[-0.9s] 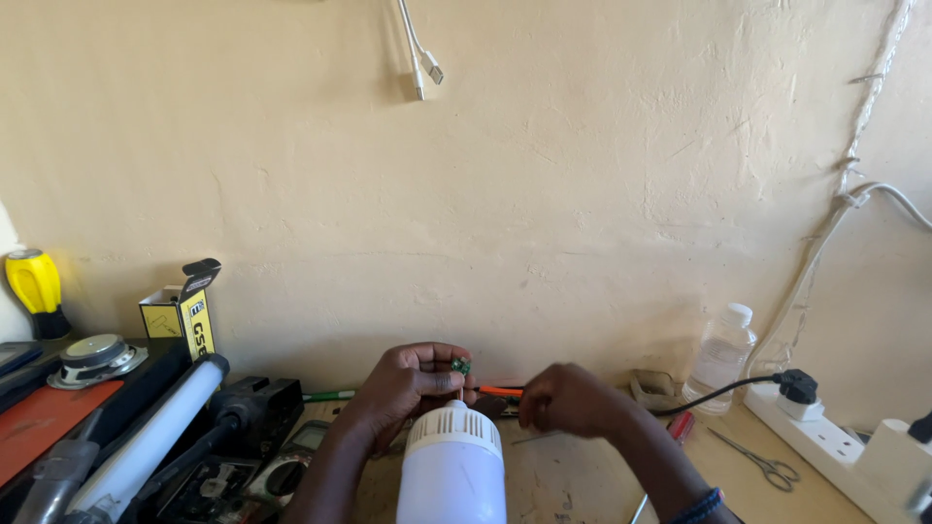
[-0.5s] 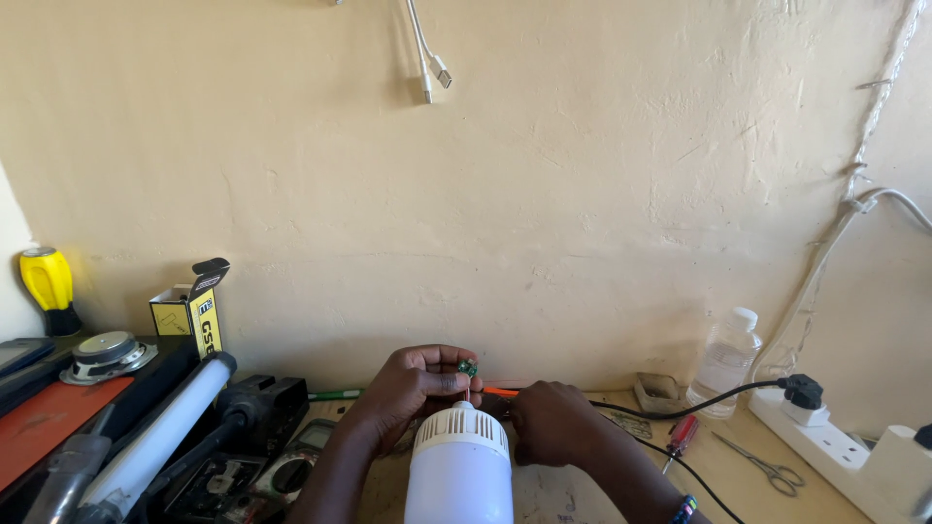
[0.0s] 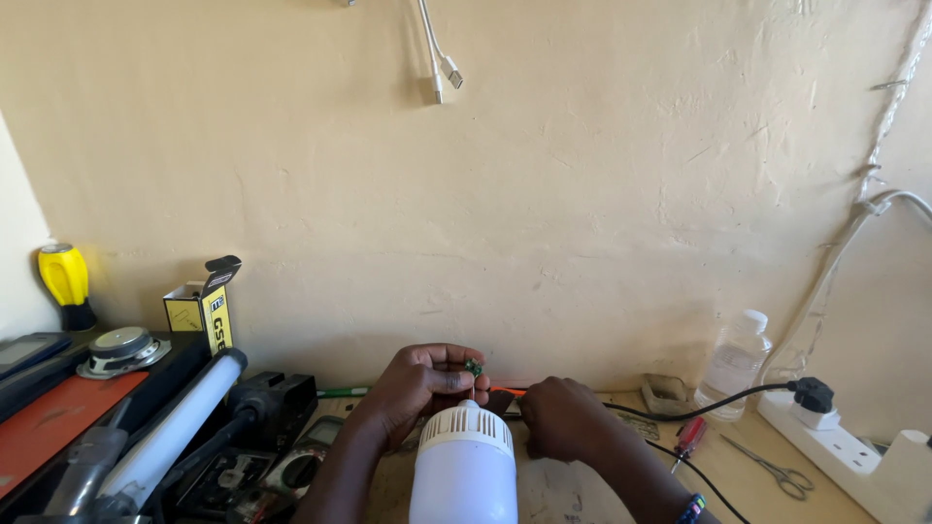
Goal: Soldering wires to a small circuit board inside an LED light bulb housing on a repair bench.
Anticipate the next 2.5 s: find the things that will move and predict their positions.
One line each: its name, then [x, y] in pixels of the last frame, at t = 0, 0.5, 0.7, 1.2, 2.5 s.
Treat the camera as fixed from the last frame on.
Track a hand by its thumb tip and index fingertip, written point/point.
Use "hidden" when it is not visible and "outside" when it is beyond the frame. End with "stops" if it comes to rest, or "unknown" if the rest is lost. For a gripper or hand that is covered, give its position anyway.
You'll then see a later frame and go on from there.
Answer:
white LED bulb housing: [465, 466] [468, 469] [469, 469] [471, 470] [498, 464]
small green circuit board: [473, 367] [479, 371] [481, 373] [483, 374] [484, 382]
right hand: [539, 453]/[545, 440] [512, 355]/[508, 372] [498, 352]/[499, 386] [501, 350]/[498, 387] [521, 376]/[508, 373]

